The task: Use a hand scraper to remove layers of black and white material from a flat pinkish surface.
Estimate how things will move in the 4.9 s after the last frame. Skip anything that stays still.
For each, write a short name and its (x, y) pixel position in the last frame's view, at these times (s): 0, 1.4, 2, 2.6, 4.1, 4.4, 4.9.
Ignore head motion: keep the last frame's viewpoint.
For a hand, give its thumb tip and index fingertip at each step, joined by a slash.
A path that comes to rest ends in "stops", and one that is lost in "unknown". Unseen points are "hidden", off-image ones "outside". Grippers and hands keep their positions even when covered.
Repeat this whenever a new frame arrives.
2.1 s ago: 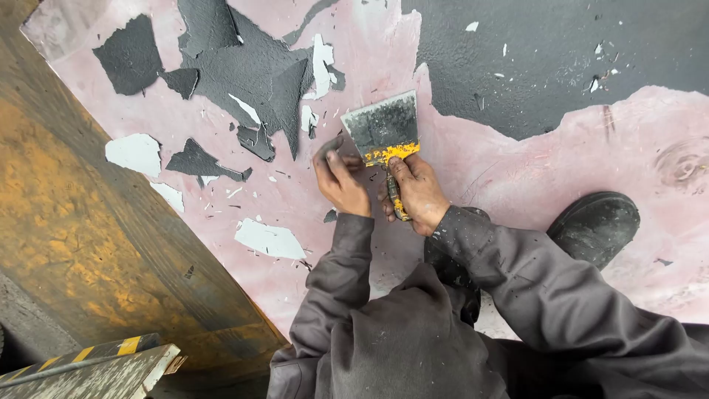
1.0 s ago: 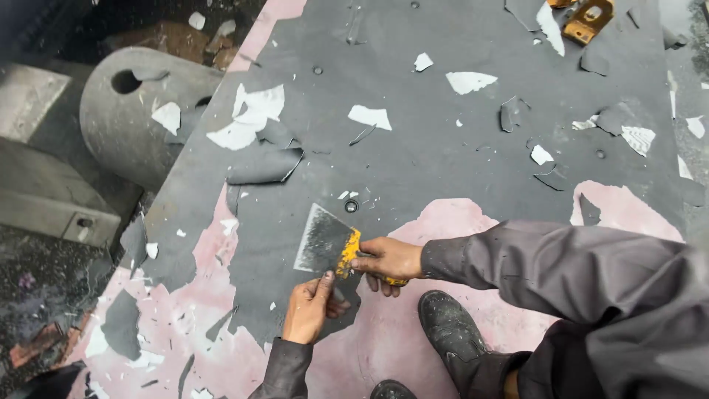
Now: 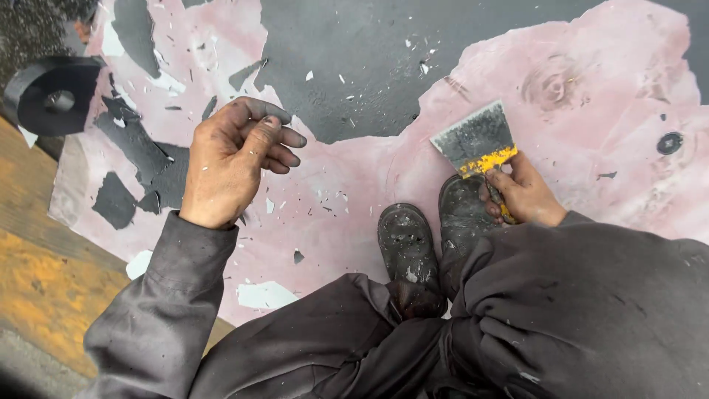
wide metal scraper with yellow handle: (483, 156) (446, 127) (458, 106) (488, 138) (444, 168) (411, 131) (386, 174)
left hand: (268, 121)/(280, 122) (319, 90)/(320, 98) (263, 113)/(271, 125) (248, 153)/(263, 158) (264, 153)/(273, 161) (284, 154)/(290, 162) (359, 159)/(365, 167)
right hand: (490, 171)/(490, 155) (444, 143)/(446, 142) (448, 121)/(449, 119) (482, 153)/(480, 156) (443, 175)/(437, 180) (411, 150)/(409, 155) (392, 180)/(387, 193)

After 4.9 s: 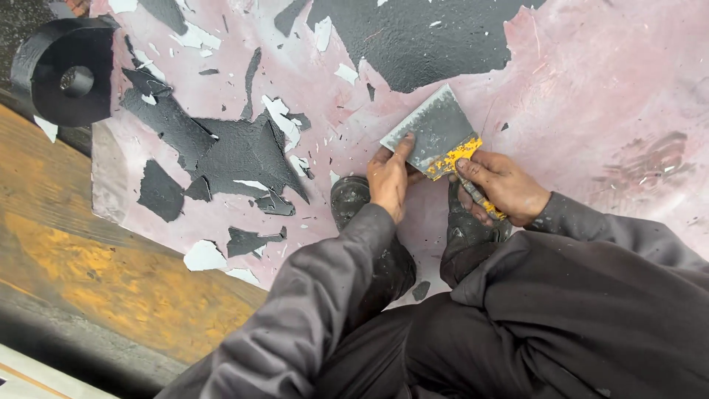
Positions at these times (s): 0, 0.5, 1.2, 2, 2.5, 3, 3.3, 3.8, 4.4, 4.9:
wide metal scraper with yellow handle: (448, 151) (442, 145) (445, 138) (431, 149) (417, 146) (464, 46) (465, 149) (437, 133) (453, 164) (473, 96)
left hand: (408, 135)/(411, 138) (420, 123)/(415, 144) (421, 117)/(429, 127) (399, 132)/(408, 142) (390, 118)/(376, 122) outside/(413, 3) (442, 120)/(436, 118) (411, 99)/(410, 108) (421, 136)/(419, 137) (449, 63)/(452, 71)
right hand: (461, 162)/(454, 177) (453, 158)/(448, 175) (455, 150)/(451, 168) (438, 173)/(439, 186) (415, 164)/(412, 178) (458, 70)/(442, 89) (472, 149)/(474, 140) (442, 128)/(440, 125) (461, 149)/(454, 139) (479, 88)/(476, 76)

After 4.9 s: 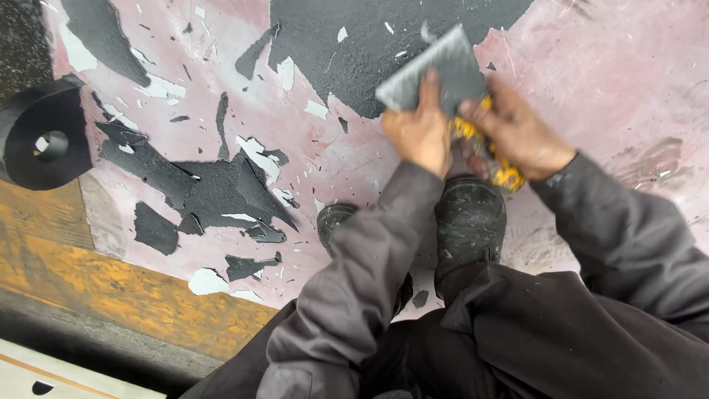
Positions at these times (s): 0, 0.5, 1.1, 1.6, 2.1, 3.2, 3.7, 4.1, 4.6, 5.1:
wide metal scraper with yellow handle: (460, 109) (447, 182) (461, 52) (463, 175) (456, 173) (452, 146) (480, 181) (460, 154) (419, 5) (456, 147)
left hand: (430, 73)/(437, 79) (417, 155)/(414, 164) (425, 29)/(427, 76) (432, 148)/(427, 158) (428, 145)/(420, 154) (430, 110)/(424, 108) (456, 146)/(450, 148) (436, 122)/(426, 131) (394, 23)/(395, 25) (441, 120)/(436, 126)
right hand: (463, 105)/(461, 87) (457, 171)/(451, 164) (470, 36)/(456, 27) (470, 172)/(460, 165) (466, 170)/(458, 163) (468, 133)/(455, 123) (493, 168)/(486, 159) (469, 148)/(466, 149) outside (459, 144)/(469, 132)

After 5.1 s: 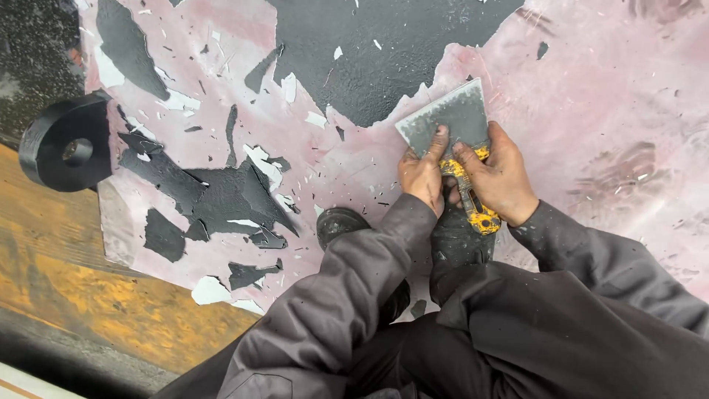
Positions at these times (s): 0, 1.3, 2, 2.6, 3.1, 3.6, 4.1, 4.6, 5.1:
wide metal scraper with yellow handle: (455, 152) (449, 118) (472, 108) (477, 113) (473, 119) (395, 72) (415, 163) (411, 147) (412, 148)
left hand: (442, 127)/(439, 134) (418, 92)/(420, 97) (444, 82)/(455, 92) (448, 87)/(461, 91) (449, 89)/(454, 84) (363, 52)/(376, 64) (387, 145)/(389, 140) (380, 129)/(389, 145) (381, 130)/(391, 141)
right hand: (457, 147)/(466, 138) (451, 104)/(452, 98) (470, 106)/(476, 89) (478, 109)/(492, 90) (480, 104)/(493, 88) (403, 62)/(428, 44) (413, 161)/(420, 148) (410, 141)/(416, 130) (412, 142)/(420, 131)

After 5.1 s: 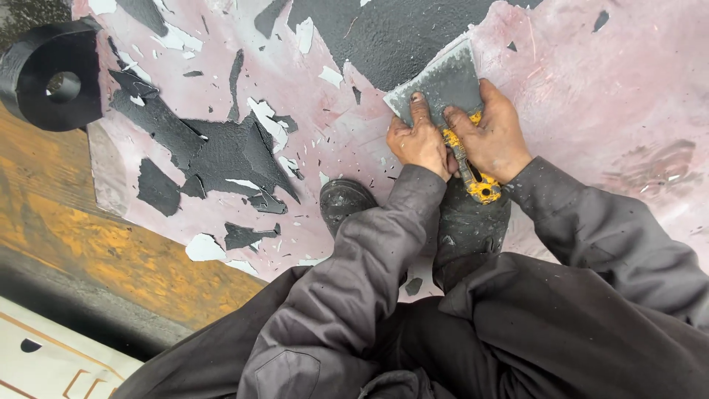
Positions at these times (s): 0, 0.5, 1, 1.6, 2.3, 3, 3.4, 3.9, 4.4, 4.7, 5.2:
wide metal scraper with yellow handle: (448, 116) (443, 122) (415, 135) (418, 128) (403, 121) (407, 128) (400, 128) (395, 120) (396, 114) (399, 115) (415, 101)
dark gray coating flake: hidden hidden hidden hidden hidden hidden (383, 71) (386, 69) (394, 62) (393, 52) (408, 15)
left hand: (415, 92)/(423, 107) (422, 86)/(422, 102) (391, 104)/(395, 107) (400, 93)/(404, 97) (363, 91)/(369, 81) (393, 88)/(397, 100) (390, 76)/(389, 82) (395, 68)/(377, 81) (403, 68)/(379, 65) (404, 58)/(390, 69) (409, 3)/(402, 3)
right hand: (449, 110)/(458, 98) (446, 115)/(454, 104) (415, 132)/(424, 123) (421, 120)/(428, 112) (401, 121)/(410, 101) (412, 118)/(421, 102) (401, 125)/(416, 103) (389, 124)/(399, 108) (386, 124)/(400, 110) (391, 125)/(400, 110) (414, 113)/(425, 77)

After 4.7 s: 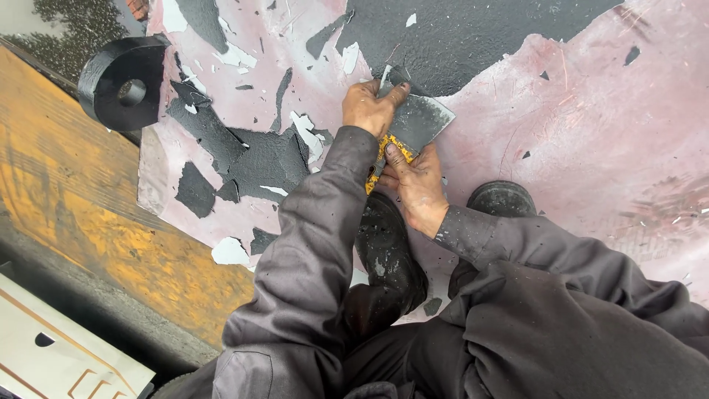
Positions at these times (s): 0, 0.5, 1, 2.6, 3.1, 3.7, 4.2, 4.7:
wide metal scraper with yellow handle: (401, 139) (410, 124) (408, 167) hidden hidden outside (474, 173) (465, 154)
dark gray coating flake: (398, 82) (407, 51) (340, 104) hidden hidden hidden hidden hidden
left hand: (408, 88)/(396, 97) (407, 40)/(403, 40) (320, 108)/(309, 98) unknown
right hand: (391, 146)/(401, 134) (408, 134)/(421, 104) (413, 171)/(411, 135) unknown

